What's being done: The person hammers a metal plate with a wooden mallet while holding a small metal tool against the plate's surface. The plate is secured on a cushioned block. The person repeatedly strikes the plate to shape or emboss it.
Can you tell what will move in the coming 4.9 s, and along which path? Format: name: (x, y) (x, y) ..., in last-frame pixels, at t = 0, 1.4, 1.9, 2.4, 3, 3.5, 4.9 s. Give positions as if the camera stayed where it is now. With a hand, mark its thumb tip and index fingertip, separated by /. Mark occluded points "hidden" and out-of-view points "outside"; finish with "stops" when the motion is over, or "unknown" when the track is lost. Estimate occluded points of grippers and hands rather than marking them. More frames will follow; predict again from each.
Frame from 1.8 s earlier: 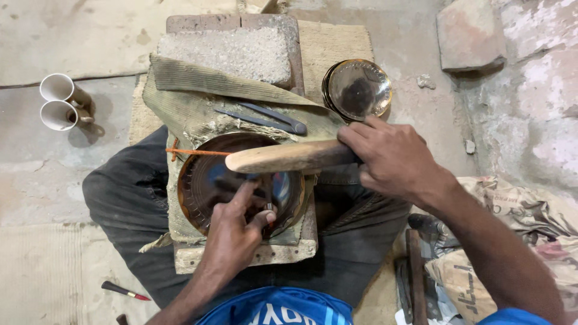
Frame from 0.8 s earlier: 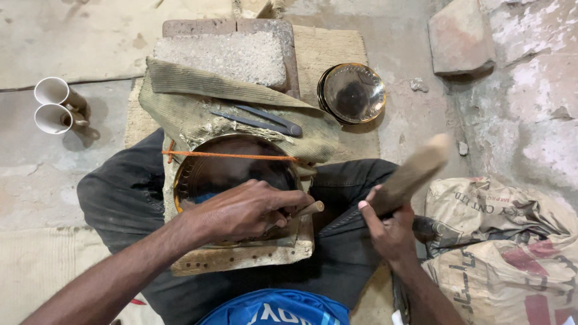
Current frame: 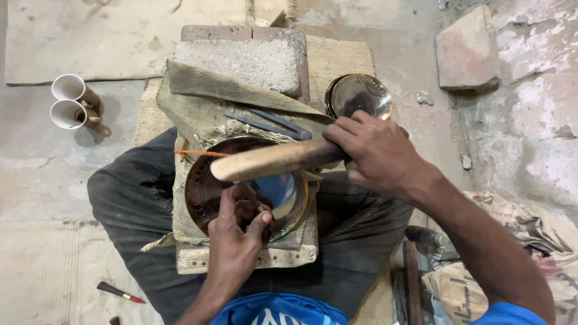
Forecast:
wooden mallet: (289, 157) (405, 185) (362, 137) (278, 139) (307, 122) (340, 190) (336, 203)
small metal punch with red tip: (255, 200) (308, 210) (292, 196) (255, 199) (275, 193) (286, 204) (284, 211)
left hand: (269, 213)/(252, 192) (285, 219)/(317, 200) (284, 215)/(295, 184) (270, 211)/(254, 194) (279, 210)/(273, 177) (281, 215)/(288, 186) (261, 224)/(294, 198)
right hand: (355, 160)/(332, 134) (378, 199)/(391, 186) (360, 185)/(365, 157) (338, 136)/(318, 116) (370, 156)/(354, 136) (381, 205)/(373, 179) (344, 235)/(350, 213)

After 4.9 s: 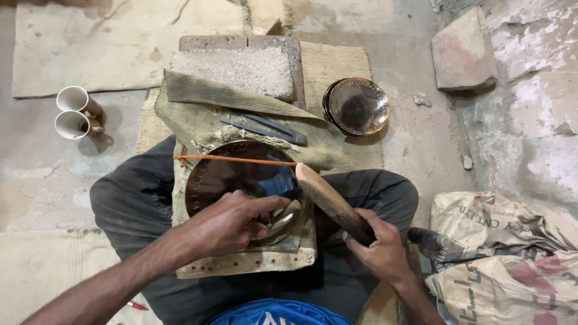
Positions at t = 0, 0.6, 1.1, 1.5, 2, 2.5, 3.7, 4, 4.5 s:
wooden mallet: (336, 206) (333, 161) (260, 124) (296, 136) (332, 216) (372, 182) (305, 161) (334, 197) (341, 200)
small metal punch with red tip: (283, 215) (264, 204) (231, 207) (252, 202) (283, 216) (284, 214) (260, 202) (280, 209) (280, 209)
left hand: (260, 228)/(292, 201) (256, 226)/(266, 192) (246, 222)/(227, 198) (254, 220)/(248, 186) (267, 233)/(291, 203) (271, 230)/(286, 202) (259, 223)/(257, 190) (268, 229)/(282, 197) (269, 226)/(283, 198)
right hand: (344, 238)/(350, 215) (358, 206)/(356, 179) (322, 164)/(311, 137) (340, 176)/(331, 151) (353, 246)/(355, 223) (359, 219)/(366, 200) (367, 188)/(354, 171) (353, 225)/(357, 195) (354, 228)/(361, 208)

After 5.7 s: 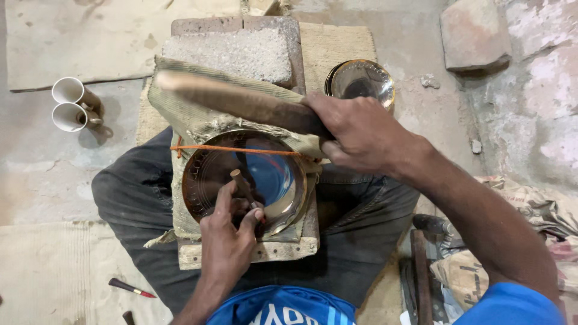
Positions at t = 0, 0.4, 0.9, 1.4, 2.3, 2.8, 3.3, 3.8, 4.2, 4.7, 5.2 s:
wooden mallet: (251, 105) (325, 154) (346, 190) (341, 181) (277, 139) (319, 139) (354, 204) (360, 197) (328, 162) (261, 103) (300, 113)
small metal punch with red tip: (247, 193) (276, 192) (302, 207) (292, 202) (247, 195) (273, 189) (300, 207) (306, 209) (277, 194) (248, 195) (266, 187)
left hand: (257, 212)/(243, 186) (269, 215)/(277, 178) (280, 220)/(305, 199) (282, 217)/(301, 190) (260, 209)/(243, 192) (272, 208)/(271, 176) (284, 219)/(301, 198) (287, 216)/(310, 201) (268, 208)/(285, 174) (263, 206)/(245, 188) (272, 205)/(267, 176)
right hand: (334, 137)/(315, 112) (373, 179)/(358, 144) (364, 219)/(369, 191) (378, 199)/(370, 174) (309, 158)/(317, 116) (377, 163)/(359, 139) (383, 221)/(379, 196) (380, 193)/(382, 182) (386, 172)/(363, 141) (335, 129)/(311, 106) (366, 142)/(346, 124)

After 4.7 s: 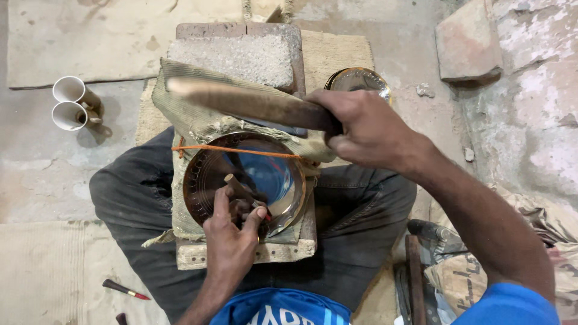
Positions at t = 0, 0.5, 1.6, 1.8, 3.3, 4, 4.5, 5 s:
wooden mallet: (262, 107) (299, 117) (389, 184) (373, 154) (335, 169) (370, 170) (362, 178) (344, 202)
small metal punch with red tip: (247, 197) (265, 190) (305, 208) (294, 201) (284, 194) (174, 179) (233, 177) (288, 216)
left hand: (261, 209)/(243, 190) (270, 208)/(265, 179) (285, 216)/(305, 202) (278, 213)/(297, 191) (281, 212)/(288, 186) (186, 195)/(171, 174) (242, 204)/(241, 174) (263, 228)/(290, 206)
right hand: (334, 133)/(310, 111) (363, 147)/(344, 129) (369, 186)/(376, 173) (362, 176)/(372, 158) (393, 183)/(376, 156) (355, 208)/(363, 185) (350, 216)/(360, 200) (348, 232)/(358, 211)

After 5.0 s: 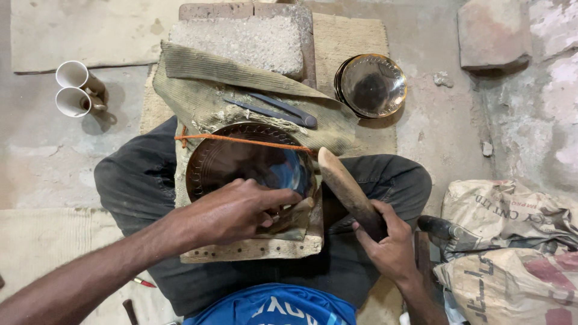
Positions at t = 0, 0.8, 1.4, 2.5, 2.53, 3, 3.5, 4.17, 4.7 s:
wooden mallet: (352, 196) (314, 160) (275, 149) (347, 204) (348, 202) (371, 141) (275, 130) (314, 166) (346, 220)
small metal punch with red tip: (294, 209) (242, 190) (235, 198) (290, 196) (290, 194) (282, 189) (234, 196) (268, 193) (298, 213)
left hand: (268, 222)/(297, 200) (252, 208)/(242, 179) (251, 210)/(229, 192) (274, 214)/(293, 185) (274, 214)/(293, 185) (272, 211)/(284, 177) (251, 206)/(234, 189) (265, 209)/(265, 173) (275, 224)/(305, 205)
right hand: (355, 227)/(366, 205) (369, 184)/(355, 146) (343, 141)/(325, 135) (355, 236)/(362, 215) (357, 233)/(364, 212) (362, 196)/(367, 176) (334, 137)/(317, 110) (371, 189)/(358, 159) (358, 243)/(363, 222)

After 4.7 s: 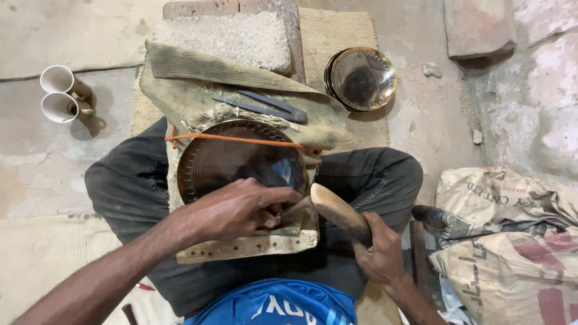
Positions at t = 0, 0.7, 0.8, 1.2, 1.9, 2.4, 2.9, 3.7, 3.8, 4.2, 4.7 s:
wooden mallet: (342, 214) (333, 172) (341, 141) (258, 96) (349, 143) (352, 188) (333, 181) (277, 139) (255, 115) (329, 151) (361, 178)
small metal punch with red tip: (294, 209) (284, 192) (277, 187) (238, 192) (278, 186) (301, 201) (287, 195) (248, 191) (251, 187) (280, 183) (307, 200)
left hand: (271, 221)/(300, 200) (270, 211)/(286, 182) (256, 209)/(280, 177) (254, 205)/(235, 183) (273, 207)/(283, 172) (278, 213)/(308, 191) (278, 211)/(300, 183) (259, 204)/(244, 181) (263, 204)/(245, 174) (274, 206)/(283, 173) (286, 211)/(314, 192)
right hand: (354, 236)/(359, 215) (364, 192)/(359, 165) (356, 184)/(353, 155) (329, 134)/(310, 96) (365, 189)/(364, 164) (363, 218)/(372, 201) (368, 199)/(362, 174) (326, 135)/(302, 116) (331, 134)/(307, 111) (370, 186)/(361, 154) (368, 206)/(381, 188)

